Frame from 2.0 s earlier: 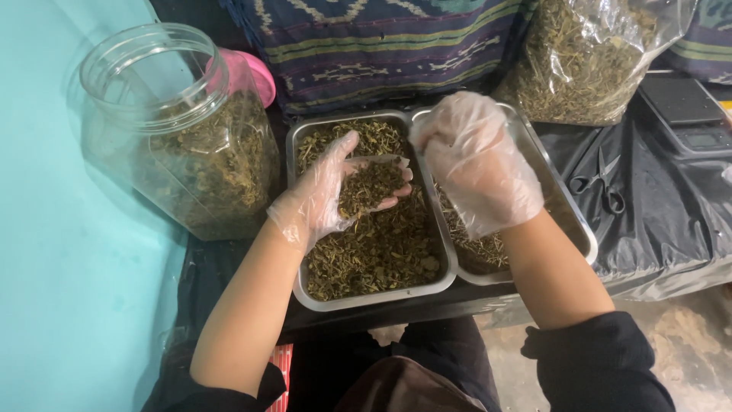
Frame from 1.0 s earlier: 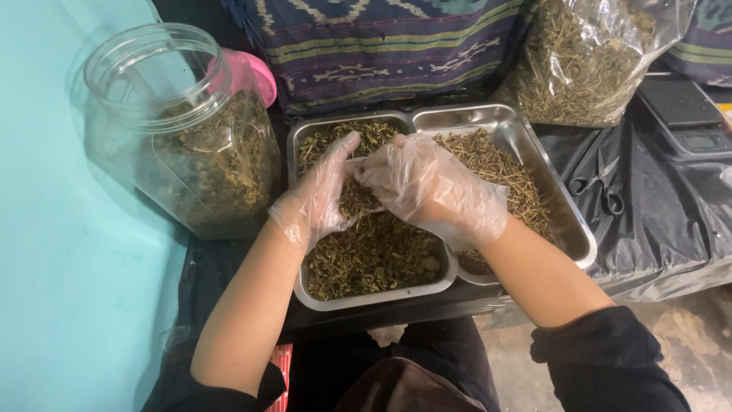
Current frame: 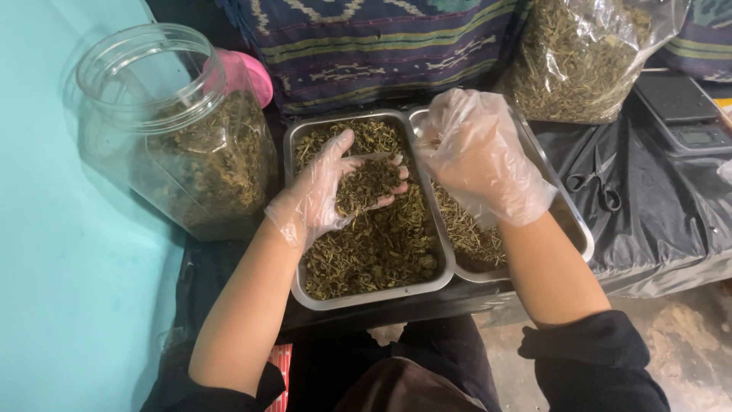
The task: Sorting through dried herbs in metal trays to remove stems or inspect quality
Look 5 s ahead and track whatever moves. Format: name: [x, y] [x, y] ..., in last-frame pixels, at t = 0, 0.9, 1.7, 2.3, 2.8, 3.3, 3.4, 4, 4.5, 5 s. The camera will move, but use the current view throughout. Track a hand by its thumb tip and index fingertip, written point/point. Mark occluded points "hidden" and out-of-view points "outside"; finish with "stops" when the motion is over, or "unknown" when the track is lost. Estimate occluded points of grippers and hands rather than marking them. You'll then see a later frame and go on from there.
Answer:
handful of dried herbs: [367, 187] [355, 192] [352, 195] [365, 188] stops
left hand: [347, 129]/[385, 159] [346, 134]/[359, 164] [342, 134]/[371, 163] [338, 136]/[367, 155] [337, 134]/[369, 162] [350, 130]/[393, 159] [342, 132]/[384, 161] [335, 139]/[366, 166] [347, 132]/[374, 159] [349, 134]/[379, 162]
right hand: [421, 145]/[428, 138] [380, 182]/[375, 183] [370, 193]/[355, 182] [388, 172]/[376, 171] [386, 176]/[378, 169] [442, 128]/[424, 124] [453, 141]/[425, 132] [396, 173]/[382, 174] [395, 161]/[382, 165] [394, 175]/[383, 174]

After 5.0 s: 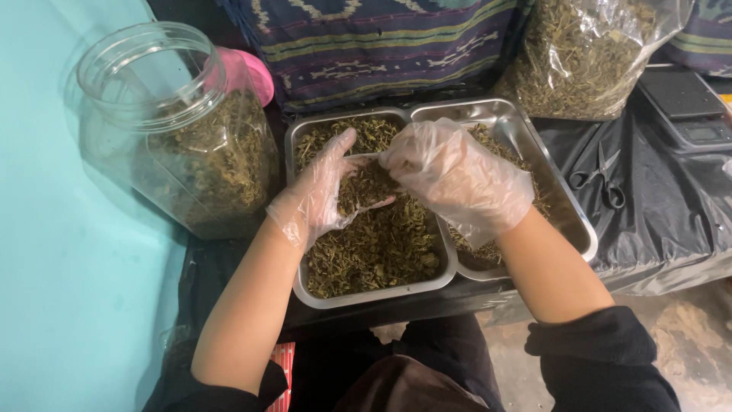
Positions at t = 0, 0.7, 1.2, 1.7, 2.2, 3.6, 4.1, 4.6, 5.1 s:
handful of dried herbs: [366, 187] [370, 185] [369, 185] [371, 184] [364, 187] [371, 184] [368, 185] [352, 194] [371, 182]
left hand: [350, 130]/[381, 159] [337, 134]/[374, 161] [347, 131]/[380, 154] [355, 126]/[399, 158] [351, 131]/[373, 147] [352, 128]/[383, 159] [346, 132]/[372, 161] [354, 128]/[394, 162] [349, 127]/[387, 156]
right hand: [396, 171]/[385, 171] [388, 159]/[378, 162] [396, 168]/[386, 160] [423, 149]/[411, 126] [390, 179]/[376, 166] [429, 127]/[423, 131] [390, 167]/[399, 169] [364, 182]/[359, 186] [408, 159]/[409, 170]

